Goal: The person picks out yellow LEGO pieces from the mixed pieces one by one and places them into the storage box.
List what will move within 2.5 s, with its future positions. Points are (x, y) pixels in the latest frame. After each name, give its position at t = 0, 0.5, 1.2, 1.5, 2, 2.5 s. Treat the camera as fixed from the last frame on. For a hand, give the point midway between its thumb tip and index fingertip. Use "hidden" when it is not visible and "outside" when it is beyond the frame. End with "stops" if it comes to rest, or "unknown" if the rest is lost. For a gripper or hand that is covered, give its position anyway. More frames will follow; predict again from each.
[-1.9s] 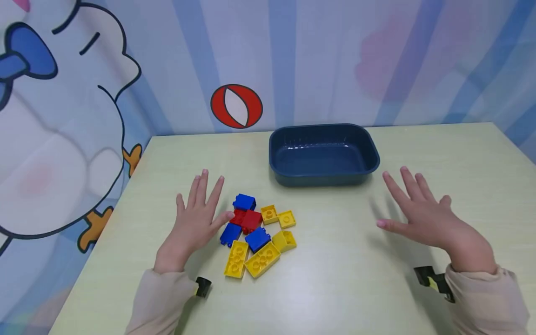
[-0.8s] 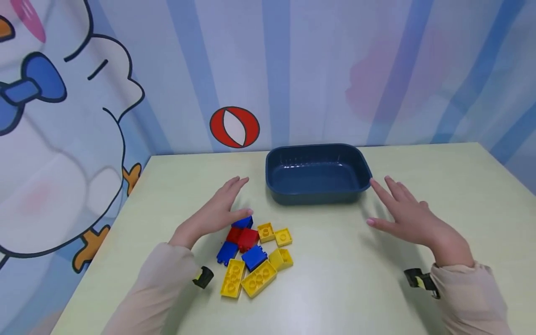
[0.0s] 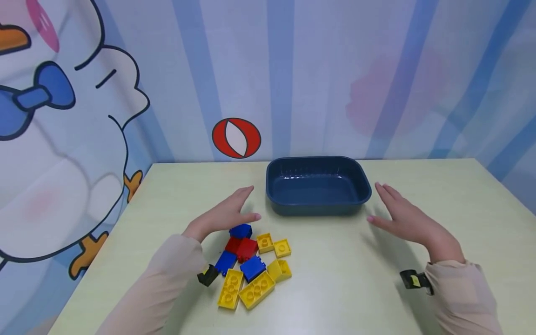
right hand: (362, 198) (360, 195) (356, 184) (358, 180) (355, 178) (354, 183)

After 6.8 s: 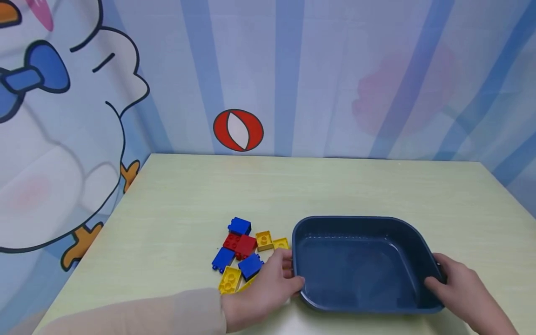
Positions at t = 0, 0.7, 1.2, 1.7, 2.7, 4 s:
left hand: (299, 259) (300, 263) (298, 262) (297, 261) (278, 256) (242, 287)

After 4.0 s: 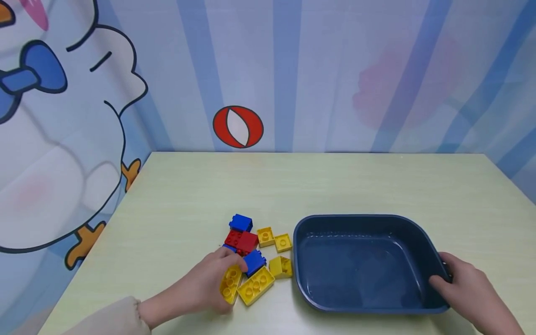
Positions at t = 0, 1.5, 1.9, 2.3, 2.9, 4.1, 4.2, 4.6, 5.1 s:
long yellow LEGO piece: (230, 284) (231, 287) (232, 286) (236, 273) (256, 248) (309, 253) (312, 255) (319, 256) (326, 261)
left hand: (244, 283) (240, 288) (241, 289) (243, 276) (262, 255) (309, 262) (311, 262) (315, 263) (322, 270)

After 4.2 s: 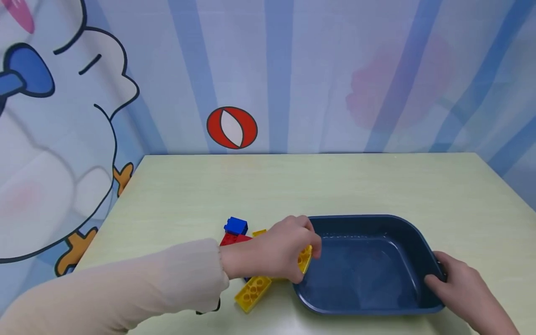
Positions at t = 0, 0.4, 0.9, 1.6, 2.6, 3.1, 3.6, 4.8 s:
long yellow LEGO piece: (304, 260) (310, 262) (317, 268) (324, 277) (327, 293) (327, 294) (327, 295) (330, 298)
left hand: (307, 264) (311, 265) (318, 271) (325, 279) (326, 292) (324, 293) (323, 292) (327, 298)

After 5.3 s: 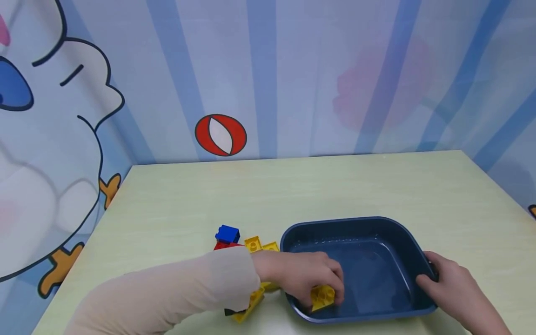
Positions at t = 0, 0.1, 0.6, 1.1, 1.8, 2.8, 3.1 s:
left hand: (320, 296) (320, 294) (316, 273) (290, 246) (270, 243) (277, 253) (276, 253)

